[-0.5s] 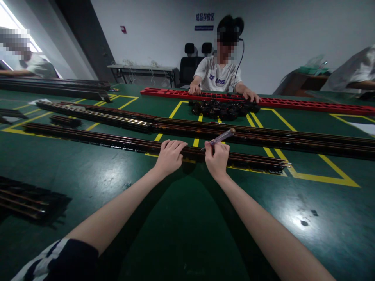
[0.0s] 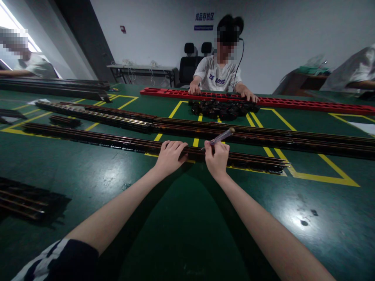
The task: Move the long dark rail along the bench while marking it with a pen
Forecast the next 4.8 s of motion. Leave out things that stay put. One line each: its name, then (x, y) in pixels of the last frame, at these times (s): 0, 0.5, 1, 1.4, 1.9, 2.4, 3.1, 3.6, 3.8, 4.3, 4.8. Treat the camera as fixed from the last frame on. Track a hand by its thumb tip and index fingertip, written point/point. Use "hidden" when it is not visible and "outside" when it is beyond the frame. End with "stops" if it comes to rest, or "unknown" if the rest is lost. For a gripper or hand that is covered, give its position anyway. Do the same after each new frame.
long dark rail with copper strips: (154, 148) (154, 148) (154, 147) (152, 147) (149, 147) (147, 146) (146, 147) (146, 147) (146, 147) (146, 147) (143, 146)
left hand: (186, 154)/(188, 146) (186, 153)/(187, 146) (185, 153)/(187, 146) (182, 153)/(188, 146) (179, 154)/(188, 146) stops

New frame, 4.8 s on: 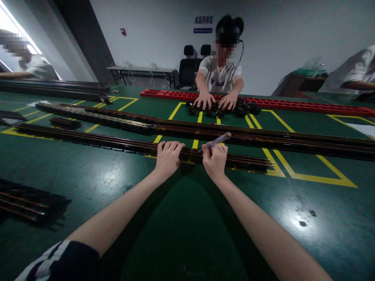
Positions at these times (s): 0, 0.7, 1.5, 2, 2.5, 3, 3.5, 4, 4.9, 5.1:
long dark rail with copper strips: (142, 148) (142, 147) (142, 148) (142, 148) (141, 147) (139, 147) (135, 146) stops
left hand: (176, 156)/(185, 147) (188, 156)/(187, 147) (188, 155)/(186, 148) (187, 155)/(185, 148) (185, 155)/(187, 147) (181, 155)/(187, 147) (179, 155)/(186, 147) (178, 155)/(186, 147) (185, 156)/(188, 147) (188, 157)/(187, 149)

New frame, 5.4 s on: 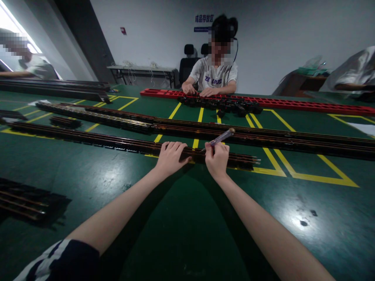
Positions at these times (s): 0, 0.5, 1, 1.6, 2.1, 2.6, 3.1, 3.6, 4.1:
long dark rail with copper strips: (134, 146) (134, 145) (133, 145) (130, 145) (130, 145) (129, 145) (127, 145) stops
left hand: (189, 156)/(187, 148) (190, 156)/(186, 148) (187, 155)/(186, 148) (186, 154)/(187, 146) (184, 154)/(188, 147) (183, 154)/(188, 147) (181, 154)/(188, 146) stops

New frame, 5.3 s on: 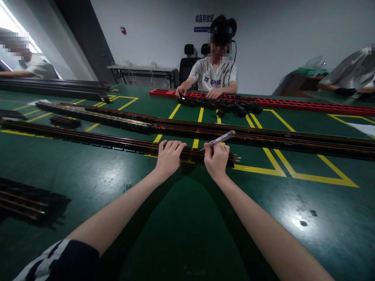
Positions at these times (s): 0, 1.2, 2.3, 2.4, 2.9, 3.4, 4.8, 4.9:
long dark rail with copper strips: (121, 144) (120, 144) (119, 144) (118, 143) (117, 143) (115, 143) (103, 142) (102, 142)
pale purple marker pen: (219, 140) (222, 139) (220, 140) (220, 140) (218, 140) (221, 140) (231, 143) (229, 144)
left hand: (178, 154)/(186, 146) (188, 155)/(188, 147) (185, 154)/(188, 147) (184, 154)/(189, 147) (181, 154)/(189, 147) (182, 154)/(188, 148) (187, 155)/(190, 146) (188, 156)/(192, 146)
right hand: (206, 143)/(205, 149) (209, 142)/(207, 150) (207, 143)/(206, 149) (206, 143)/(205, 149) (206, 143)/(205, 149) (207, 143)/(207, 149) (219, 143)/(217, 152) (217, 143)/(216, 154)

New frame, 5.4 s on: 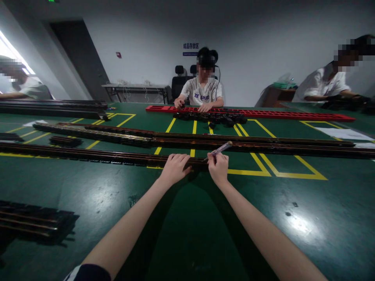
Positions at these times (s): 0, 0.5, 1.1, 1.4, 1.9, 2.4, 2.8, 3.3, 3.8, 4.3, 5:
long dark rail with copper strips: (107, 157) (109, 157) (116, 156) (116, 157) (116, 157) (116, 157) (116, 156) (113, 158) (114, 158) (117, 156) (137, 156)
pale purple marker pen: (219, 151) (219, 153) (224, 154) (229, 154) (231, 154) (235, 155) (236, 153) (242, 153) (244, 153) (249, 152) (237, 168)
left hand: (190, 166)/(190, 158) (196, 163)/(190, 157) (194, 163)/(197, 159) (196, 163)/(198, 158) (199, 164)/(200, 157) (205, 165)/(201, 158) (205, 165)/(201, 157) (206, 166)/(201, 158) (207, 166)/(202, 158) (210, 164)/(206, 157) (228, 163)/(229, 159)
right hand: (208, 152)/(208, 159) (208, 155)/(209, 159) (212, 154)/(213, 163) (217, 153)/(217, 162) (220, 154)/(218, 161) (224, 153)/(221, 162) (225, 153)/(222, 160) (230, 152)/(227, 159) (235, 151)/(231, 160) (241, 151)/(234, 158) (239, 161)/(235, 155)

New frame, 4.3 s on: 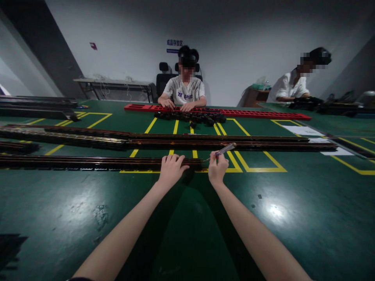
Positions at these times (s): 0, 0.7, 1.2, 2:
long dark rail with copper strips: (79, 163) (102, 162) (106, 161) (112, 146)
pale purple marker pen: (221, 151) (212, 167) (214, 173) (213, 169)
left hand: (187, 165)/(184, 157) (203, 162)/(205, 159) (213, 168)/(211, 173) (213, 172)/(211, 177)
right hand: (213, 151)/(209, 157) (214, 160)/(210, 154) (217, 167)/(211, 160) (231, 186)/(222, 169)

